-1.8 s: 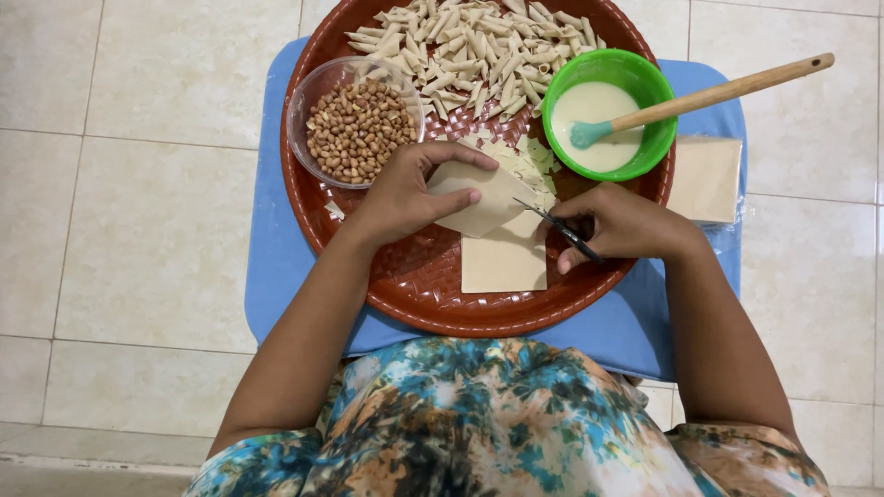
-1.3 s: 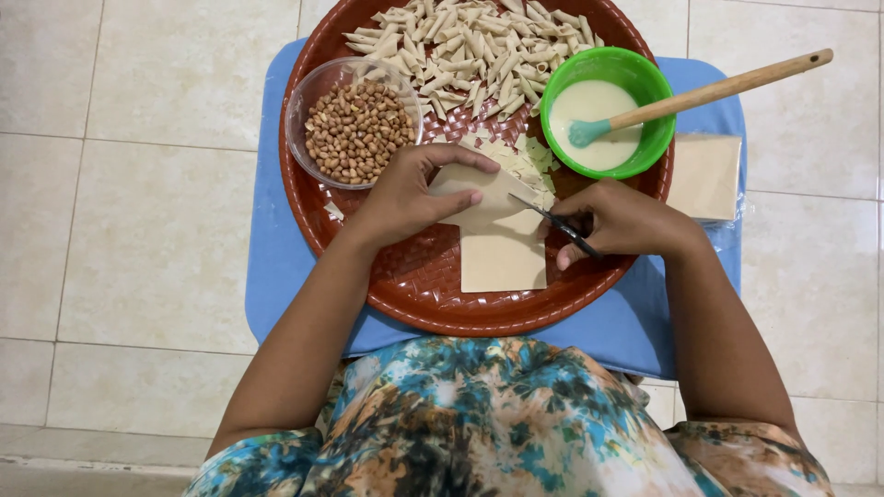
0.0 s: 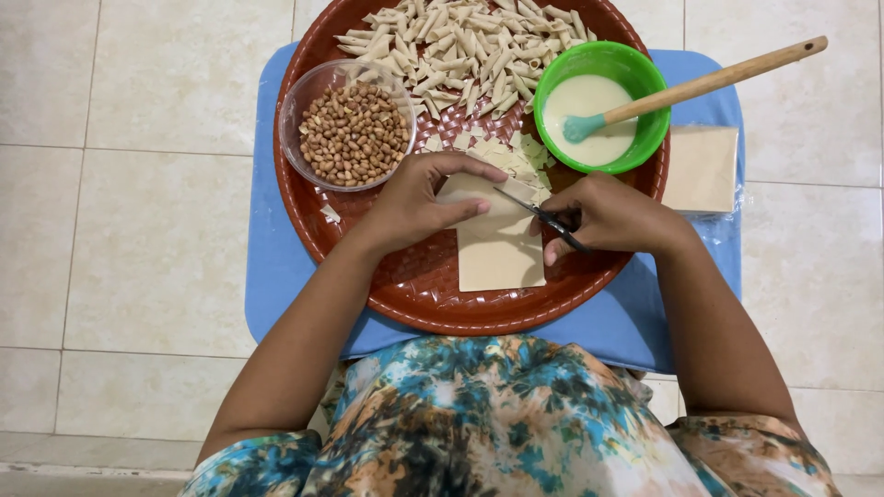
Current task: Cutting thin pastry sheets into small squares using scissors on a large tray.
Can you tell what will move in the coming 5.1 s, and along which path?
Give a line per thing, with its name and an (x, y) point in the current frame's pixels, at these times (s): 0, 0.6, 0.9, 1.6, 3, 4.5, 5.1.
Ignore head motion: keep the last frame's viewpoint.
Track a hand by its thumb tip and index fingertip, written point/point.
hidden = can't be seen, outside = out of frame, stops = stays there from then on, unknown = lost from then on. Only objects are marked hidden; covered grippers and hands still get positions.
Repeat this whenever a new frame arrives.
black-handled scissors: (543, 217) (542, 221) (540, 222) (535, 222) (533, 192) (588, 198) (537, 222)
thin pale pastry sheet: (485, 202) (489, 207) (489, 209) (490, 215) (478, 232) (494, 163) (468, 145)
left hand: (483, 211)/(498, 180) (492, 218)/(507, 188) (496, 223)/(511, 195) (499, 230)/(518, 198) (479, 213)/(494, 199) (468, 182)/(479, 129) (455, 166)/(449, 113)
right hand: (540, 265)/(552, 239) (533, 269)/(554, 243) (533, 269)/(557, 244) (528, 266)/(547, 242) (511, 213)/(514, 183) (538, 203)/(542, 181) (510, 251)/(511, 217)

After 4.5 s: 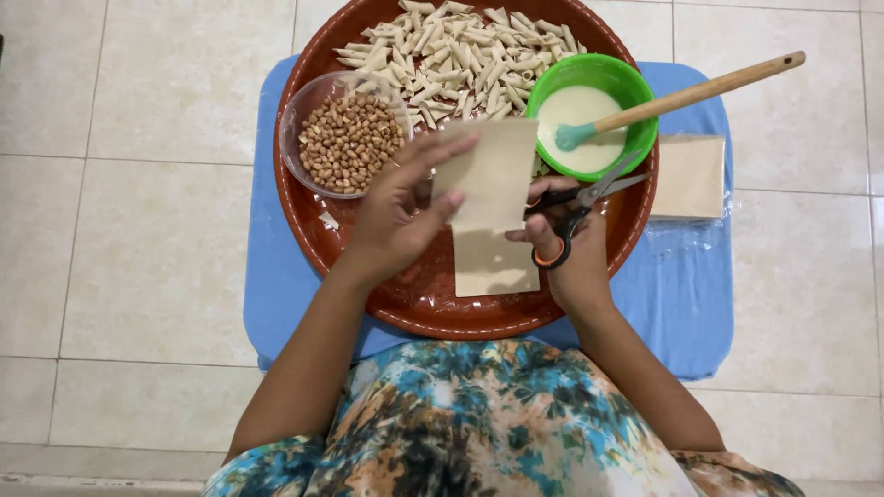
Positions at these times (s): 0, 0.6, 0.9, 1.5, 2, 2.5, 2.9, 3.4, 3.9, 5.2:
black-handled scissors: (577, 207) (528, 231) (504, 244) (505, 238) (508, 235) (510, 230) (513, 229) (515, 228) (518, 227) (525, 229)
thin pale pastry sheet: (485, 174) (459, 157) (451, 144) (458, 151) (466, 162) (472, 167) (476, 174) (479, 181) (482, 193) (479, 217)
left hand: (460, 192)/(469, 141) (446, 177)/(441, 126) (445, 168)/(434, 110) (454, 179)/(442, 119) (461, 186)/(450, 127) (467, 194)/(456, 131) (472, 200)/(463, 136) (475, 206)/(466, 144) (475, 215)/(471, 155) (475, 244)/(481, 185)
right hand: (529, 213)/(532, 190) (503, 259)/(503, 225) (476, 282)/(479, 252) (476, 276)/(481, 251) (477, 274)/(489, 259) (477, 269)/(488, 256) (477, 269)/(490, 252) (476, 266)/(491, 255) (480, 263)/(499, 262) (486, 267)/(515, 273)

